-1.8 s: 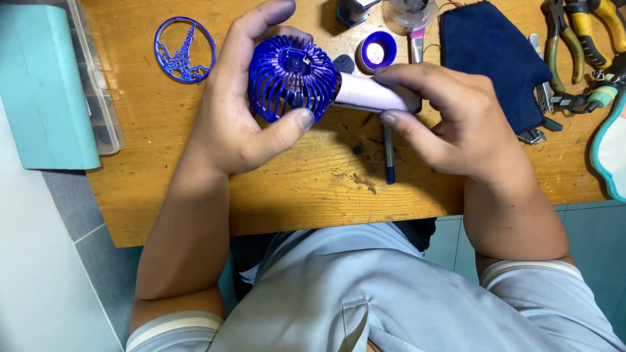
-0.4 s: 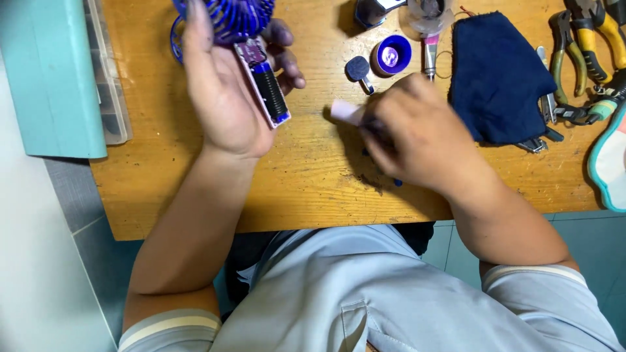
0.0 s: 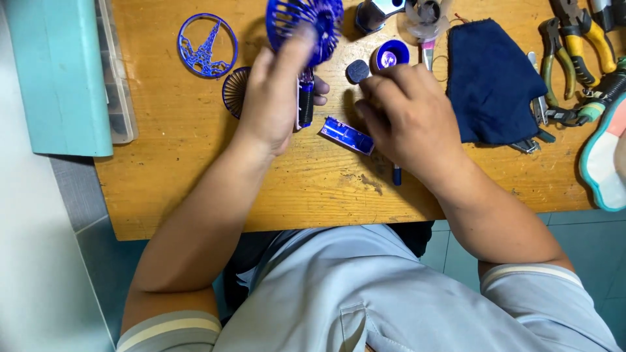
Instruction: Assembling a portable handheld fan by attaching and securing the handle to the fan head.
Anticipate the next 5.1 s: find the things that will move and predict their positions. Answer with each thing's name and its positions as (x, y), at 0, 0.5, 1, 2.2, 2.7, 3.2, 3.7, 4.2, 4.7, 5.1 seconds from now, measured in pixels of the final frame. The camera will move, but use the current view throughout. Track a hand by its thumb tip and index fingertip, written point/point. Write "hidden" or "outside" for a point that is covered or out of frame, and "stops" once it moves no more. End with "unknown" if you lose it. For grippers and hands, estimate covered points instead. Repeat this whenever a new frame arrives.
blue handheld fan body: (306, 49) (326, 63) (327, 72) stops
dark round motor cap with tab: (357, 71) (363, 77) (373, 70) (363, 80) (366, 79) (375, 94) (358, 87) (367, 101) (379, 118) (382, 115)
navy blue cloth: (492, 83) (492, 83) (492, 83) (492, 83) (492, 83) (492, 83) (485, 63) (342, 116) (362, 108) (364, 104)
left hand: (305, 34)/(313, 45) (344, 65)/(305, 54) (284, 6)/outside outside outside (381, 103)/(390, 79) (361, 104)/(370, 86) (363, 134)/(356, 103) (373, 127)/(382, 125) (363, 126)/(372, 122)
right hand: (360, 99)/(368, 84) (378, 91)/(380, 85) (387, 88)/(390, 80) (380, 93)/(378, 86) (382, 93)/(379, 85) (385, 104)/(387, 94) (466, 92)/(478, 100) (409, 123)/(396, 113) (392, 115)/(391, 115) (401, 116)/(393, 111)

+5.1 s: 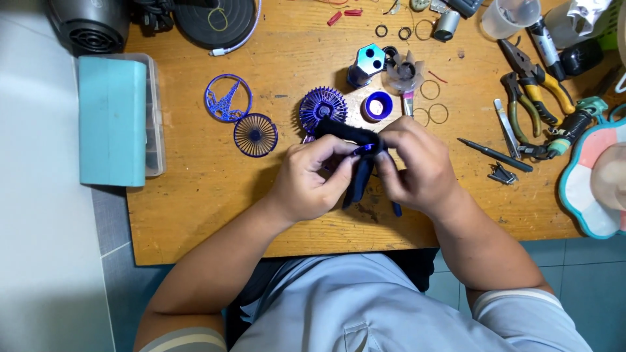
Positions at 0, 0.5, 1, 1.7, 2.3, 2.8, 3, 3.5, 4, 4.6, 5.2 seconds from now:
dark round motor cap with tab: (366, 149) (352, 142) (329, 163) (340, 159) (367, 143) (360, 143) (366, 142) (363, 143) (366, 149) (369, 155) (347, 138)
navy blue cloth: (354, 142) (349, 126) (345, 144) (347, 141) (357, 124) (360, 118) (357, 129) (372, 118) (371, 152) (362, 139) (366, 152)
left hand: (350, 158)/(357, 154) (338, 147)/(346, 145) (340, 153)/(341, 156) (347, 157)/(343, 156) (358, 155)/(362, 139) (354, 147)/(360, 137) (358, 148)/(364, 144) (352, 153)/(358, 145) (356, 157)/(360, 151) (347, 157)/(351, 149) (353, 158)/(355, 140)
right hand: (381, 150)/(375, 146) (379, 143)/(373, 143) (365, 150)/(359, 150) (366, 155)/(360, 150) (380, 140)/(373, 141) (367, 143)/(369, 140) (373, 144)/(379, 152) (386, 137)/(382, 140) (378, 165)/(386, 162) (371, 152)/(382, 158) (388, 140)/(377, 139)

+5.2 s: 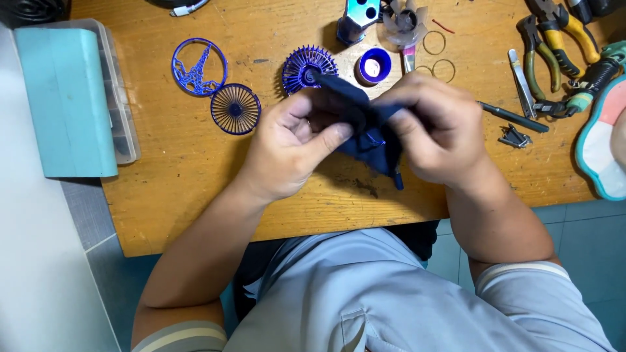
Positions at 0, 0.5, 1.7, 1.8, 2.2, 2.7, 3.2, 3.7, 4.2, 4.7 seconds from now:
blue handheld fan body: (306, 75) (306, 75) (323, 107) (330, 109) (330, 94) (336, 95) (339, 96) (337, 93) (340, 96) (342, 98)
dark round motor cap with tab: (341, 107) (318, 90) (351, 80) (351, 83) (348, 99) (343, 102) (345, 103) (339, 107) (312, 98) (307, 91)
navy blue cloth: (364, 122) (459, 82) (468, 84) stops
left hand: (349, 130)/(350, 109) (313, 93)/(310, 73) (322, 97)/(300, 52) (324, 102)/(304, 53) (309, 90)/(303, 45) (310, 97)/(306, 49) (317, 102)/(311, 51) (326, 112)/(306, 64) (309, 96)/(291, 55) (304, 88)/(302, 59)
right hand: (389, 107)/(376, 106) (493, 68)/(494, 19) (364, 95)/(370, 83) (364, 99)/(369, 91) (360, 108)/(360, 109) (363, 107)/(359, 113) (363, 109)/(359, 113) (356, 118)/(353, 115) (364, 117)/(365, 97) (407, 96)/(371, 84)

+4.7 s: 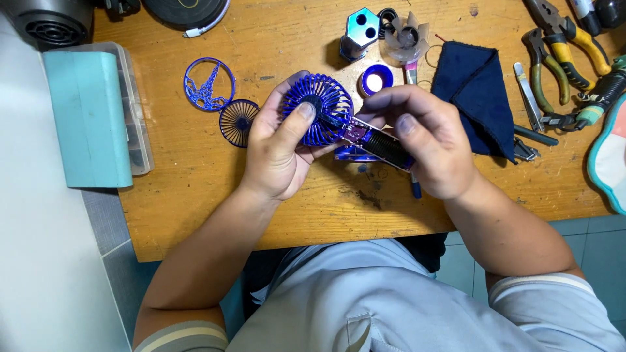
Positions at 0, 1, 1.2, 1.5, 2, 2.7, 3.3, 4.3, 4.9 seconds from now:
blue handheld fan body: (337, 120) (344, 125) (343, 125) (344, 125) (343, 126) (354, 141) (358, 146) (360, 135) (355, 137)
dark round motor cap with tab: (309, 109) (340, 134) (339, 133) (340, 132) (340, 134) (355, 164) (360, 168) (367, 152) (364, 154)
left hand: (305, 107)/(305, 78) (342, 138)/(324, 88) (341, 136)/(323, 87) (343, 136)/(323, 87) (340, 138)/(326, 91) (354, 176)/(346, 123) (355, 176)/(359, 130) (357, 171)/(351, 97) (353, 168)/(347, 104)
right hand: (403, 116)/(370, 103) (359, 147)/(354, 146) (357, 143)/(359, 150) (357, 142)/(363, 150) (356, 142)/(363, 150) (364, 163)/(360, 104) (368, 165)/(361, 115) (368, 154)/(365, 94) (366, 155)/(358, 96)

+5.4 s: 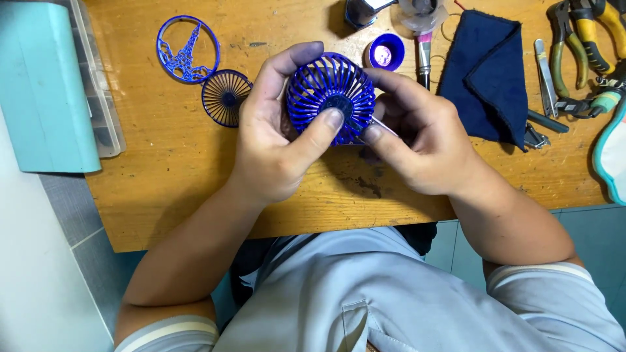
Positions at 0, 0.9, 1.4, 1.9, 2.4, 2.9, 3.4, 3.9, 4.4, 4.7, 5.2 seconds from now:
blue handheld fan body: (342, 106) (332, 101) (343, 120) (344, 121) (342, 115) (340, 111) (276, 58) (286, 56) (311, 70) (314, 76) (318, 79)
lilac handle cover with blue inside: (348, 143) (348, 143) (348, 143) (348, 143) (348, 143) (348, 143) (348, 143) (359, 163) (408, 84) (381, 92) (368, 99)
dark round motor cap with tab: (335, 110) (322, 108) (342, 145) (343, 146) (343, 140) (340, 127) (246, 38) (258, 40) (293, 55) (301, 64) (306, 65)
left hand: (336, 114)/(317, 52) (334, 109)/(299, 52) (352, 146)/(310, 95) (352, 147)/(312, 95) (353, 140)/(312, 85) (349, 129)/(312, 69) (254, 39)/(227, 21) (265, 40)/(242, 12) (292, 63)/(257, 19) (306, 73)/(266, 35) (310, 74)/(277, 29)
right hand: (367, 131)/(361, 75) (361, 124)/(351, 106) (367, 131)/(360, 120) (366, 134)/(358, 124) (367, 130)/(358, 121) (360, 132)/(360, 78) (386, 116)/(390, 108) (354, 177)/(358, 164) (399, 105)/(419, 60) (378, 108)/(390, 63) (363, 112)/(378, 90)

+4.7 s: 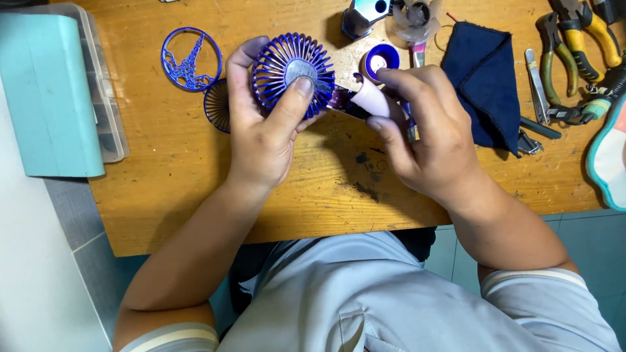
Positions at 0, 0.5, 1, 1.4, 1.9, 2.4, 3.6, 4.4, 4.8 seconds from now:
blue handheld fan body: (313, 86) (317, 89) (316, 89) (317, 88) (313, 90) (312, 91) (320, 103) (332, 126) (333, 119)
lilac handle cover with blue inside: (377, 102) (365, 108) (364, 107) (364, 107) (357, 103) (354, 103) (358, 119) (367, 144) (367, 142)
dark round motor cap with tab: (300, 75) (305, 76) (308, 72) (308, 71) (300, 68) (300, 69) (316, 95) (332, 126) (331, 120)
left hand: (305, 83)/(267, 48) (309, 84)/(278, 42) (298, 78)/(279, 46) (299, 79)/(281, 44) (288, 70)/(278, 54) (289, 73)/(276, 54) (310, 108)/(285, 53) (321, 143)/(305, 70) (315, 144)/(303, 52)
right hand: (374, 116)/(384, 74) (360, 121)/(373, 99) (359, 120)/(370, 98) (360, 119)/(370, 97) (362, 120)/(362, 92) (368, 114)/(362, 94) (360, 138)/(373, 124) (363, 151)/(361, 159) (368, 150)/(358, 155)

